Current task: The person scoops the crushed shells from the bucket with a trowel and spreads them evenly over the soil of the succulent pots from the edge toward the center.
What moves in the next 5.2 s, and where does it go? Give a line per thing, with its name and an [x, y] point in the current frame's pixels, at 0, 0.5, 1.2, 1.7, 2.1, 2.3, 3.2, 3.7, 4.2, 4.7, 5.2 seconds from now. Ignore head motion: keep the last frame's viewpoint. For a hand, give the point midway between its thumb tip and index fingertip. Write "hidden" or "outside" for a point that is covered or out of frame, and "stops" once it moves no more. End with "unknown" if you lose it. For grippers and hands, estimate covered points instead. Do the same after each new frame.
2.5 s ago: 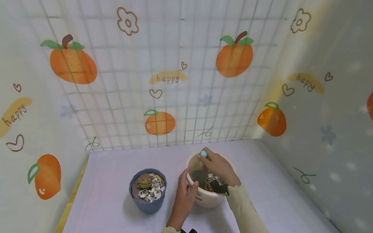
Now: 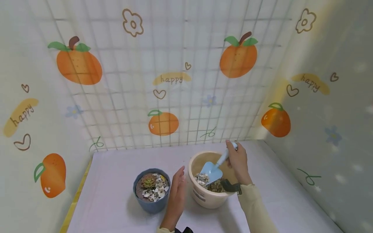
light blue plastic trowel: [217, 166] [218, 163] [184, 159] [165, 165] [158, 170] [157, 169] [168, 160] [197, 152] [208, 155] [212, 161] [208, 165]
left hand: [196, 168] [189, 166] [163, 166] [143, 169] [146, 171] [147, 172] [151, 171] [173, 168] [190, 168] [200, 169] [206, 172]
right hand: [237, 144] [240, 141] [207, 137] [188, 141] [178, 147] [178, 148] [192, 141] [222, 136] [234, 137] [228, 140] [217, 147]

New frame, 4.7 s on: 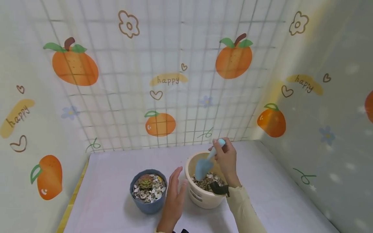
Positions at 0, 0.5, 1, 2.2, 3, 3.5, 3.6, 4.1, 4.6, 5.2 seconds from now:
light blue plastic trowel: [208, 161] [205, 164] [204, 169] [207, 171] [209, 170] [210, 169] [210, 169] [215, 165] [218, 164] [204, 155]
left hand: [196, 169] [202, 172] [202, 172] [203, 172] [202, 173] [202, 173] [202, 173] [197, 169] [191, 168] [174, 162]
right hand: [224, 140] [213, 147] [212, 155] [221, 148] [229, 147] [231, 147] [232, 147] [237, 143] [242, 144] [227, 135]

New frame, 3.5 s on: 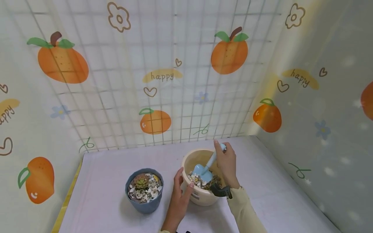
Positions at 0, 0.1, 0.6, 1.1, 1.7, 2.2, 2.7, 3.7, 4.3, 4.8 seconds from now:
light blue plastic trowel: [206, 167] [206, 166] [211, 163] [214, 161] [200, 152] [170, 151] [161, 157] [159, 153] [151, 154] [151, 152]
left hand: [199, 171] [199, 171] [194, 167] [187, 166] [169, 161] [141, 162] [138, 167] [143, 174] [144, 173] [140, 169]
right hand: [228, 144] [228, 144] [234, 140] [239, 141] [223, 132] [192, 129] [182, 133] [179, 132] [171, 134] [172, 133]

